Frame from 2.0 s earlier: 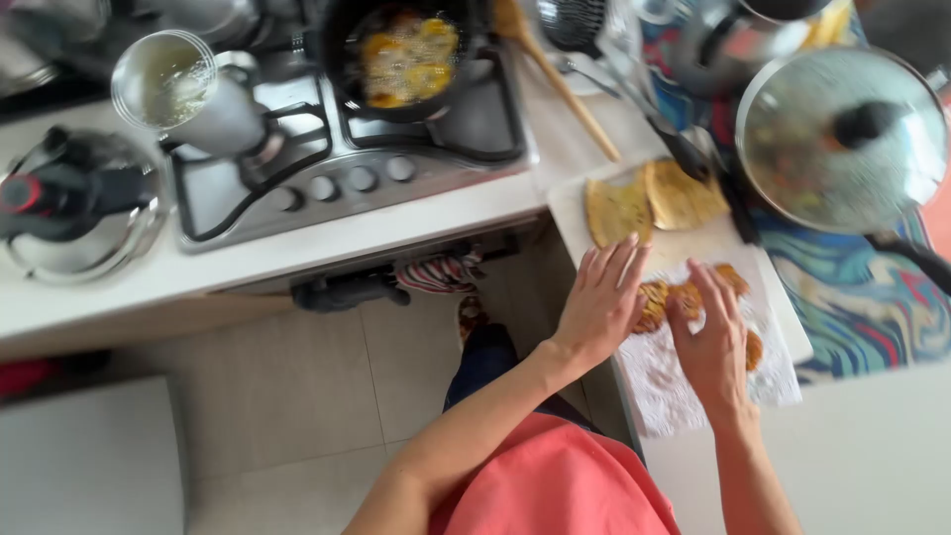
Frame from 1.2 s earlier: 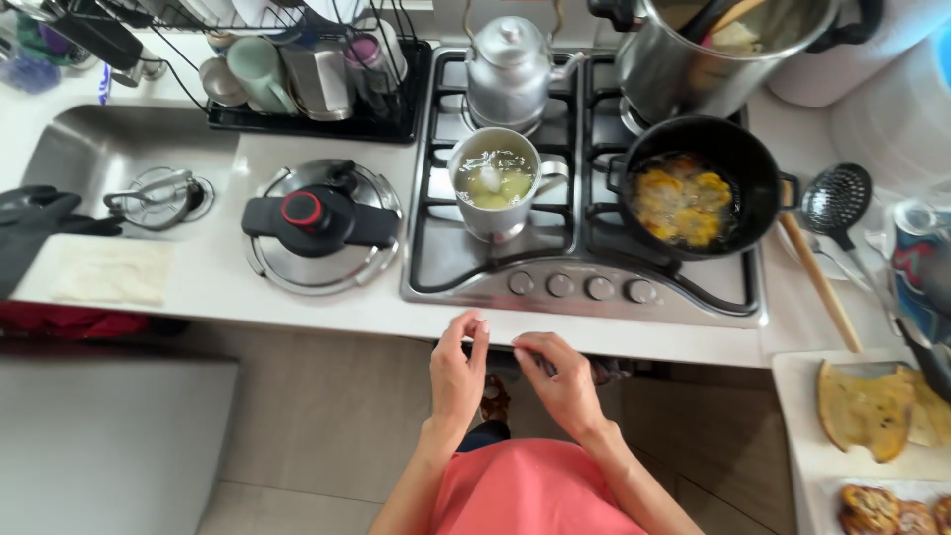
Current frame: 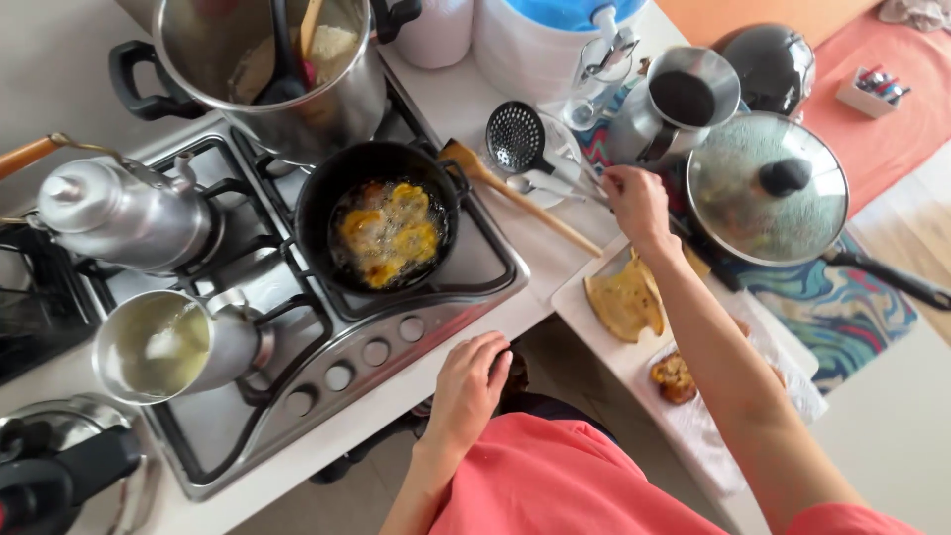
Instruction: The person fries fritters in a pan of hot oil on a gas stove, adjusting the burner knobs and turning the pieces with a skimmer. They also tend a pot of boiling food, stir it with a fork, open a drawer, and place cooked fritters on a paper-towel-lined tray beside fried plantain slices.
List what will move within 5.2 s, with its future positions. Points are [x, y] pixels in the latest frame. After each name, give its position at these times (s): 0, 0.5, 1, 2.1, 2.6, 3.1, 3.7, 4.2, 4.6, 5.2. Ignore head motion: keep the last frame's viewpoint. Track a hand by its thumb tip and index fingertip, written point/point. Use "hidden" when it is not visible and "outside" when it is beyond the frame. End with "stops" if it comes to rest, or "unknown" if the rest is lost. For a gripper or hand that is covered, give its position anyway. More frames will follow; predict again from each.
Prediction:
metal fork: [585, 171] [574, 160] [591, 142] [178, 506] [202, 479] outside outside outside outside outside
left hand: [508, 357]/[504, 342] [525, 345]/[518, 334] [534, 344]/[525, 332] [232, 443]/[280, 404] [192, 480]/[194, 422] [89, 466]/[99, 424] [111, 459]/[112, 438] [126, 462]/[134, 443] [139, 468]/[157, 450] [96, 501]/[137, 474]
right hand: [604, 177]/[606, 172] [577, 177]/[583, 172] [590, 172]/[595, 158] [350, 436]/[341, 412] [336, 434]/[320, 411] [336, 436]/[314, 422] [343, 435]/[318, 429] [345, 441]/[320, 435] [349, 450]/[325, 440] [342, 462]/[322, 447]

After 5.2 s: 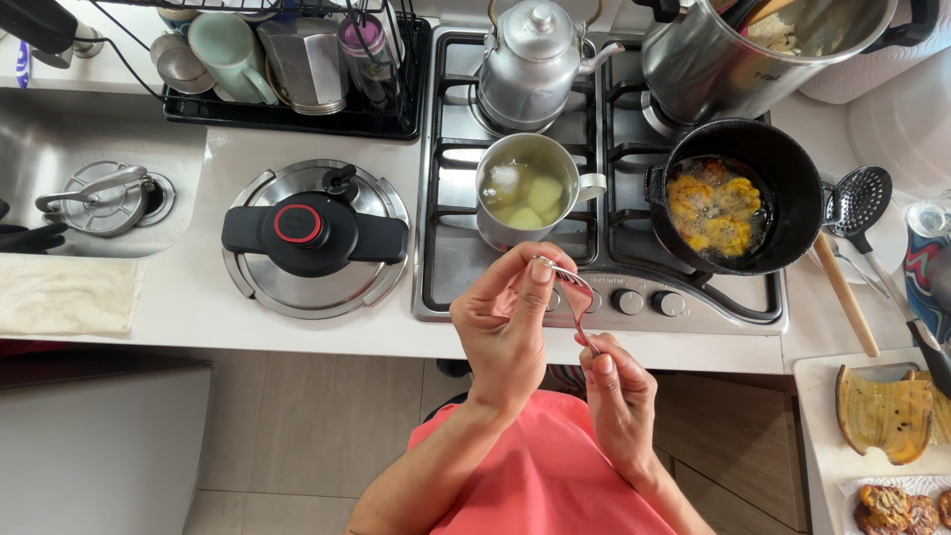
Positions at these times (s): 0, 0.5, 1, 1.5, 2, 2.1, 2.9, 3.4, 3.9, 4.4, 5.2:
metal fork: [580, 318] [586, 318] [577, 329] [582, 325] [586, 313] [587, 313] [597, 295] [592, 297] [578, 296] [588, 279] [613, 186]
left hand: [545, 264]/[563, 264] [545, 270]/[558, 255] [514, 292]/[530, 274] [508, 276]/[530, 258] [511, 263]/[530, 240] [519, 260]/[536, 238] [556, 243]/[562, 223] [552, 243]/[563, 225] [532, 236]/[554, 230] [549, 241]/[550, 211] [457, 247]/[458, 238]
right hand: [599, 363]/[585, 340] [608, 357]/[586, 336] [606, 367]/[588, 344] [599, 351]/[582, 334] [599, 339]/[588, 330] [599, 338]/[587, 327] [603, 328]/[597, 311] [599, 324]/[595, 310] [593, 324]/[594, 310] [595, 318]/[583, 307] [667, 191]/[636, 201]

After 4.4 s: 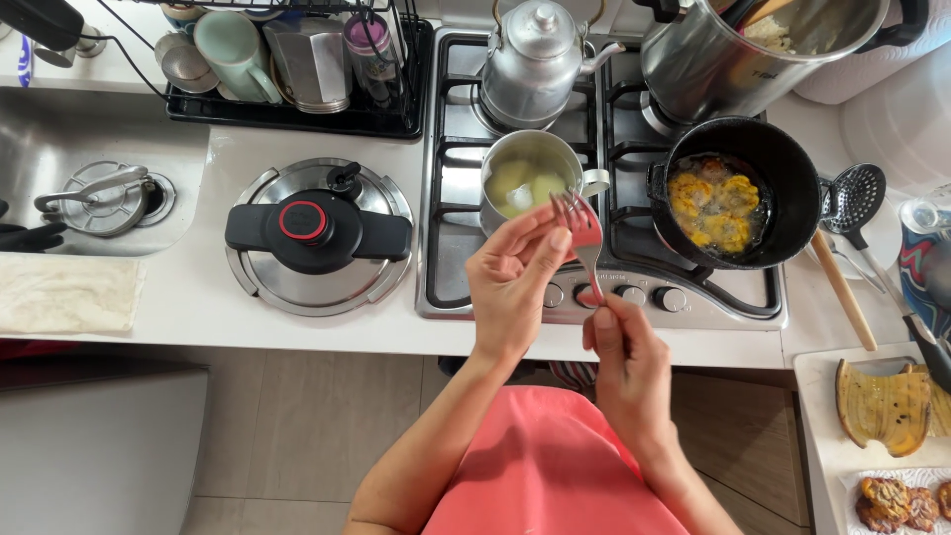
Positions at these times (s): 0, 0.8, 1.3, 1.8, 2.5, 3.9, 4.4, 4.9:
metal fork: [593, 275] [606, 178] [565, 168] [555, 162] [557, 172] [554, 177] [564, 167] [592, 172]
left hand: [558, 236]/[558, 206] [464, 243]/[463, 234] [433, 281]/[443, 279] [446, 285]/[449, 284] [445, 283]/[448, 282] [445, 282]/[449, 282] [537, 309]/[522, 294] [557, 310]/[556, 281]
right hand: [600, 314]/[588, 303] [672, 187]/[641, 198] [580, 181]/[574, 165] [575, 169]/[577, 164] [576, 175]/[577, 172] [569, 187]/[565, 179] [584, 181]/[580, 171] [611, 186]/[608, 177]

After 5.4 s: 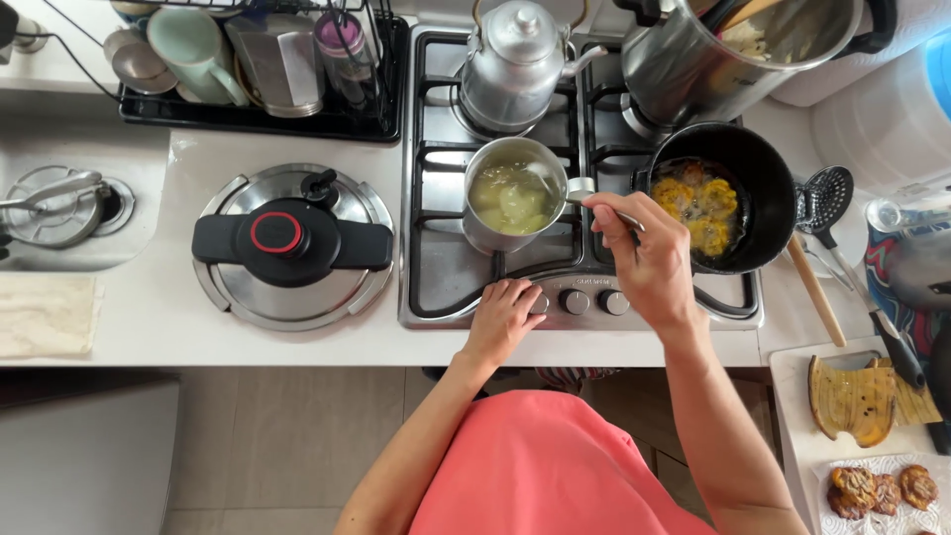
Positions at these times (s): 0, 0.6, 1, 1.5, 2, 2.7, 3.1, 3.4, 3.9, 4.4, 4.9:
metal fork: [591, 205] [602, 209] [609, 214] [908, 336] [877, 282] [862, 291] stops
left hand: [543, 317]/[537, 288] [538, 319]/[524, 286] [517, 312]/[515, 297] [646, 357]/[661, 345] [787, 401]/[795, 389] [743, 366]/[746, 356] [654, 410]/[656, 403] [666, 501]/[675, 483] outside outside outside
right hand: [597, 208]/[591, 199] [612, 211]/[602, 201] [643, 216]/[626, 213] [920, 414]/[900, 384] [848, 301]/[848, 289] [844, 295]/[847, 282] [716, 393]/[694, 386] [686, 503]/[687, 481] outside outside outside

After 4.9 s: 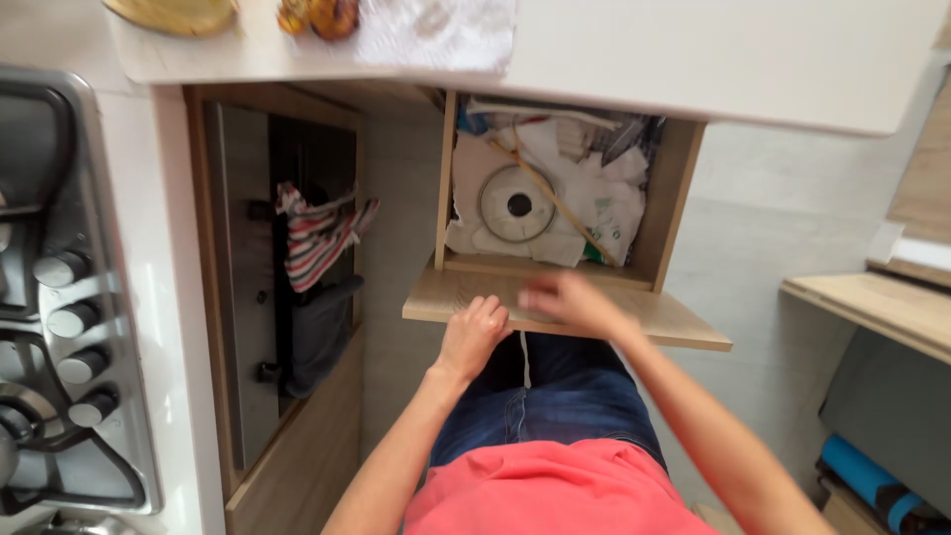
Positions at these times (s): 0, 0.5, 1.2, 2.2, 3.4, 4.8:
small glass lid with black knob: [516, 204] [520, 241] [446, 442] outside outside outside
wooden drawer: [562, 215] [554, 262] [497, 336] hidden hidden hidden
left hand: [507, 332]/[499, 325] [527, 339]/[516, 339] [447, 384]/[418, 343] [102, 451]/[94, 422] outside outside
right hand: [526, 303]/[529, 289] [524, 235]/[520, 218] [490, 359]/[496, 335] [194, 422]/[130, 365] outside outside

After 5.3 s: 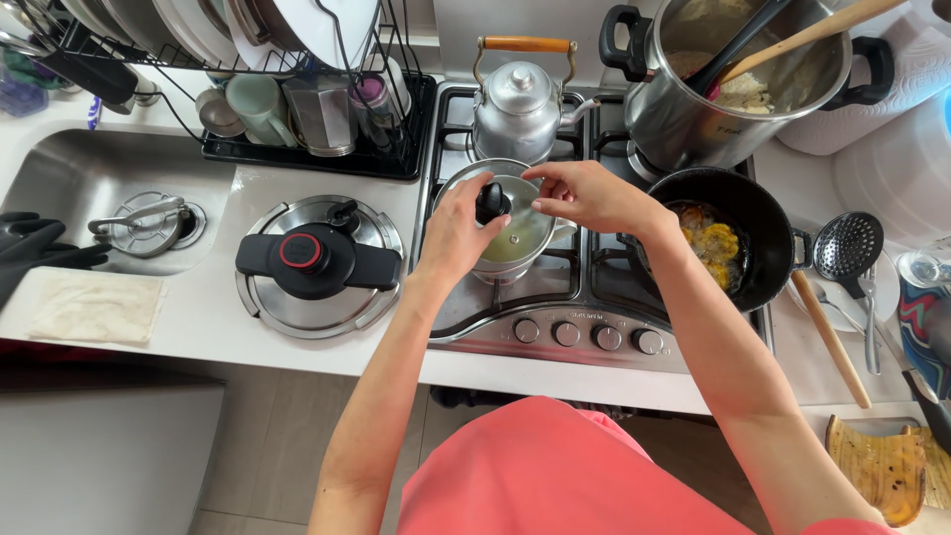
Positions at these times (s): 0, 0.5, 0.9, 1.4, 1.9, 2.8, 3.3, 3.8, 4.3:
left hand: [506, 221]/[488, 175] [505, 225]/[484, 173] [493, 280]/[481, 259] [479, 314]/[473, 300] [461, 300]/[455, 285] [468, 312]/[463, 300] [482, 322]/[475, 317] [487, 325]/[482, 320] [534, 373]/[521, 310]
right hand: [535, 206]/[525, 177] [543, 216]/[538, 197] [526, 347]/[524, 319] [527, 344]/[518, 321] [527, 341]/[517, 319] [523, 344]/[521, 316] [516, 330]/[522, 304] [520, 344]/[512, 317] [523, 328]/[473, 319]

